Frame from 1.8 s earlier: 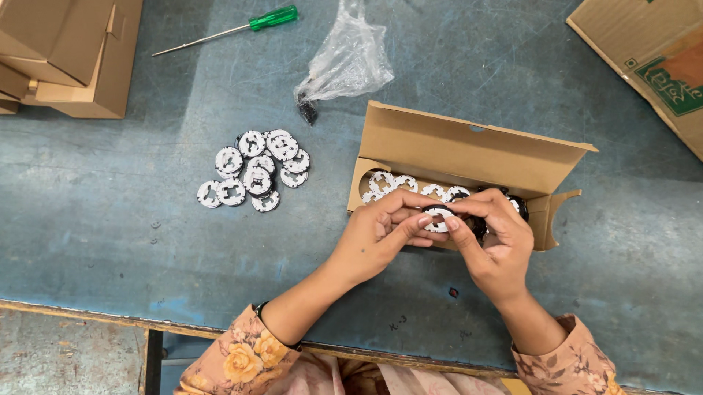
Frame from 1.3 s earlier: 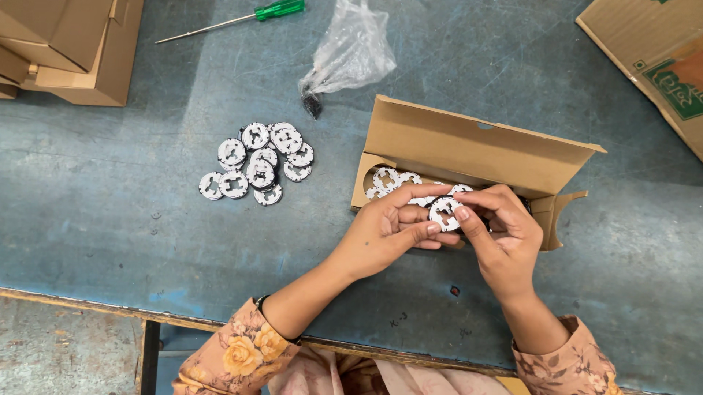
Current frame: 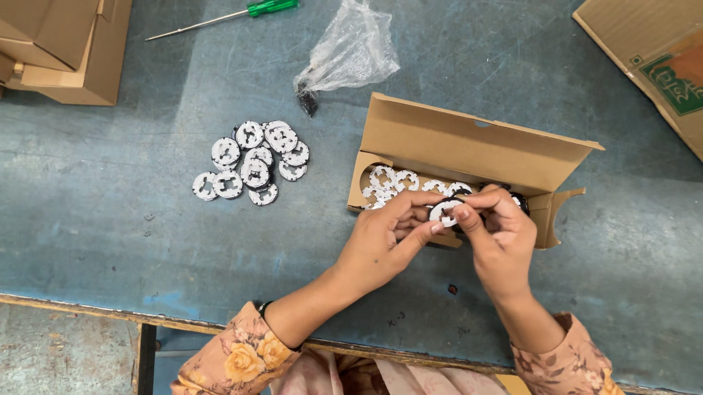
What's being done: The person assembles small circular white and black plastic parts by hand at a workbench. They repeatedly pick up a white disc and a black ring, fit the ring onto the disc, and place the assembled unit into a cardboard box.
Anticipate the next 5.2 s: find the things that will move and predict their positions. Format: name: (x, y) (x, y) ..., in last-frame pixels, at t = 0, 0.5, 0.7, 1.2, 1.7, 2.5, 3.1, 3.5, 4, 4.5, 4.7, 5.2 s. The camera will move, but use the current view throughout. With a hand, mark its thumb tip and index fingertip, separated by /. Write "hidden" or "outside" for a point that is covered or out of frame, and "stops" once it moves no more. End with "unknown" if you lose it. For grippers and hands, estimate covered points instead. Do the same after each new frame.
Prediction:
white disc with black rim: (446, 213) (439, 219) (439, 226) (435, 204) (433, 214) (439, 216) (409, 198) (234, 152) stops
black plastic ring: hidden hidden hidden hidden hidden hidden hidden (439, 214) hidden hidden hidden (418, 189)
left hand: (433, 225)/(439, 200) (428, 225)/(428, 209) (430, 234)/(432, 214) (424, 216)/(429, 188) (430, 228)/(437, 194) (424, 217)/(431, 201) (395, 196)/(396, 184) (243, 143)/(236, 134) (444, 219)/(459, 217) (441, 211)/(456, 206) (428, 206)/(454, 188) (399, 186)/(422, 167)
right hand: (462, 210)/(465, 204) (441, 219)/(449, 214) (445, 222)/(454, 222) (447, 218)/(450, 204) (445, 225)/(447, 209) (456, 214)/(451, 206) (457, 215)/(459, 193) (535, 174)/(524, 161) (533, 177)/(520, 167) (516, 177)/(507, 167) (491, 183)/(487, 171) (437, 218)/(440, 197)

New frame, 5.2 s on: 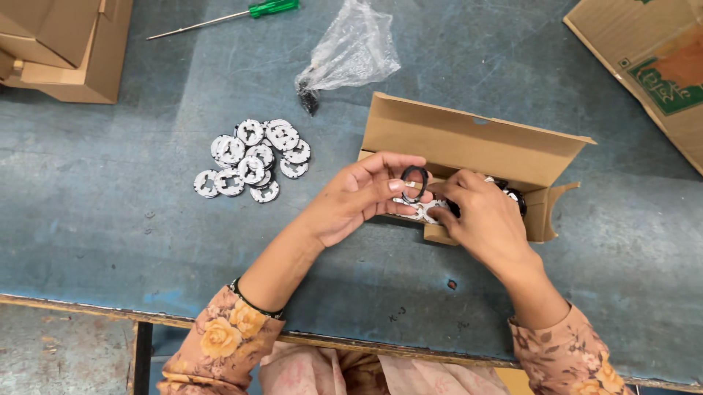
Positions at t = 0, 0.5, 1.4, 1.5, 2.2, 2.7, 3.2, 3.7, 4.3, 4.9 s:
black plastic ring: (413, 182) (406, 179) (410, 181) (410, 181) (413, 183) (418, 180) (416, 178) (428, 199) (434, 205) (436, 203)
white slotted plastic disc: (435, 210) (432, 213) (461, 187) (460, 186) (437, 196) (463, 179) (455, 184) (439, 204) stops
left hand: (395, 179)/(417, 162) (387, 173)/(412, 157) (387, 176)/(417, 157) (387, 176)/(416, 158) (392, 182)/(414, 160) (395, 184)/(418, 158) (398, 194)/(416, 152) (413, 207)/(427, 183) (420, 210)/(437, 183) (421, 215)/(436, 182)
right hand: (432, 213)/(434, 193) (431, 215)/(434, 200) (473, 189)/(475, 182) (471, 189)/(473, 182) (430, 214)/(443, 199) (479, 184)/(466, 161) (470, 188)/(472, 168) (457, 199)/(453, 183) stops

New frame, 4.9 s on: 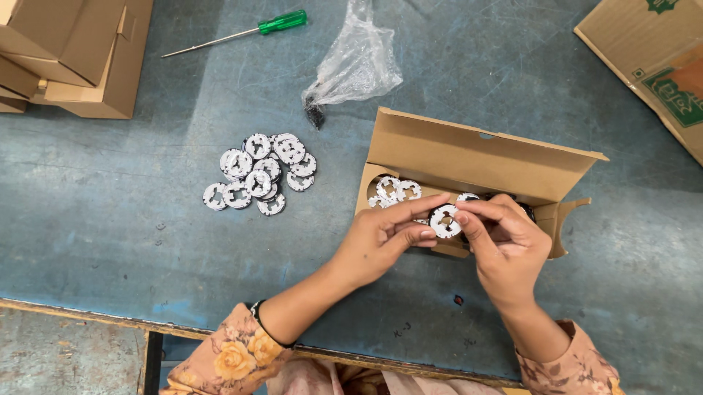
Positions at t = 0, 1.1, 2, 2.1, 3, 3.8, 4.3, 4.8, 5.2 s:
black plastic ring: (444, 221) (433, 219) (433, 226) (432, 227) (435, 215) (438, 213) (435, 217) (401, 184) (256, 164)
white slotted plastic disc: (446, 222) (433, 221) (432, 228) (432, 229) (435, 216) (438, 212) (435, 217) (401, 184) (256, 164)
left hand: (428, 232)/(443, 198) (418, 219)/(434, 203) (419, 226)/(429, 213) (419, 229)/(428, 213) (421, 223)/(424, 205) (411, 211)/(428, 193) (419, 221)/(427, 203) (378, 189)/(387, 171) (269, 160)/(264, 146)
right hand: (460, 214)/(462, 202) (445, 219)/(452, 208) (436, 232)/(449, 222) (438, 228)/(449, 221) (444, 227)/(447, 209) (449, 222)/(448, 193) (452, 221)/(444, 204) (458, 222)/(463, 188) (528, 204)/(527, 194)

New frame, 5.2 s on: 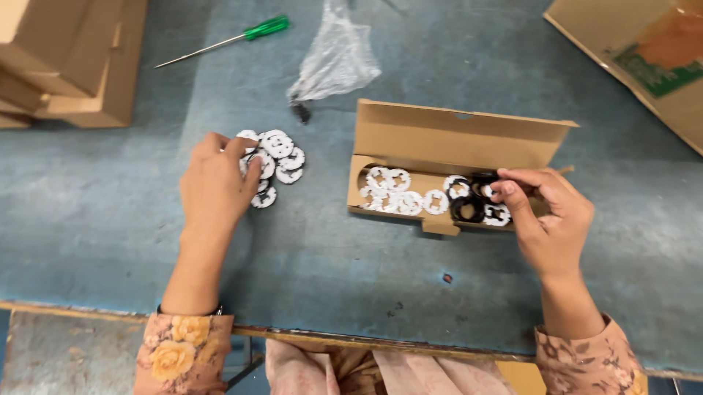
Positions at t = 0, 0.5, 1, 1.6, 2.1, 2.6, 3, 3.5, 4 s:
black plastic ring: hidden hidden (423, 180) (378, 180) (408, 205) (406, 216) (405, 211) (404, 207) (410, 214)
white slotted plastic disc: (436, 202) (436, 202) (436, 202) (428, 212) (447, 201) (446, 207) (434, 209) (449, 213) (443, 214)
left hand: (259, 157)/(253, 144) (496, 207)/(496, 195) (427, 186)/(427, 183) (361, 183)/(376, 157) (390, 211)/(414, 184) (395, 218)/(410, 199) (393, 210)/(417, 189) (381, 204)/(418, 184) (392, 221)/(423, 189)
right hand: (508, 183)/(506, 174) (580, 188)/(575, 182) (554, 186)/(554, 183) (424, 215)/(431, 202) (453, 213)/(460, 209) (441, 226)/(448, 190) (427, 227)/(420, 197) (434, 228)/(449, 187) (428, 235)/(445, 192)

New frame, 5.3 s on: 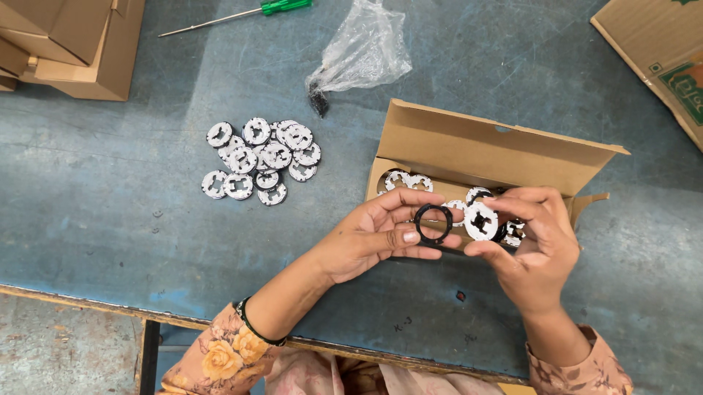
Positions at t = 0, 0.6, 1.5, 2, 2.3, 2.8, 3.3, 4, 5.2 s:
black plastic ring: (433, 224) (428, 216) (215, 266) (231, 271) (251, 261) (399, 248) (444, 234) (442, 230) (448, 229)
white slotted plastic disc: (480, 221) (467, 229) (457, 216) (448, 214) (443, 218) (467, 253) (470, 232) (465, 230) (484, 215)
left hand: (416, 231)/(440, 199) (408, 220)/(423, 201) (153, 238)/(105, 201) (244, 283)/(225, 256) (254, 274)/(243, 244) (392, 237)/(399, 224) (416, 215)/(460, 205) (423, 225)/(457, 205) (426, 220)/(446, 196)
right hand: (463, 246)/(490, 201) (449, 252)/(477, 207) (450, 225)/(465, 204) (440, 219)/(451, 201) (436, 226)/(447, 204) (444, 276)/(480, 231) (449, 249)/(480, 213) (450, 248)/(479, 213) (473, 230)/(492, 194)

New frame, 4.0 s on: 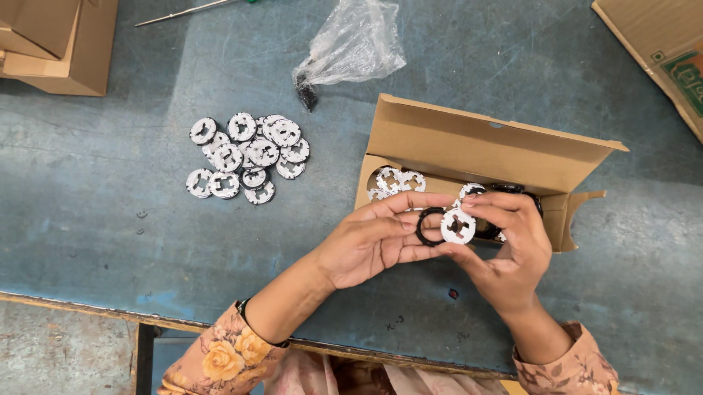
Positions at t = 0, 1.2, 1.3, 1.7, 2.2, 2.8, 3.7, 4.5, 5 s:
black plastic ring: (433, 226) (439, 225) (436, 224) (441, 222) (443, 217) (437, 228) stops
white slotted plastic disc: (457, 226) (476, 210) (468, 213) (467, 214) (466, 217) (448, 232) (447, 232) (445, 231) (441, 228)
left hand: (413, 221)/(449, 199) (416, 215)/(437, 190) (413, 210)/(433, 186) (431, 244)/(448, 199) (422, 220)/(437, 199) (413, 210)/(429, 205) (419, 223)/(436, 208) (420, 222)/(435, 211) (424, 227)/(429, 210)
right hand: (441, 244)/(472, 208) (465, 225)/(485, 187) (458, 231)/(477, 191) (460, 230)/(477, 192) (457, 233)/(475, 195) (431, 254)/(459, 213) (431, 255)/(459, 214) (429, 254)/(454, 211) (437, 247)/(466, 201)

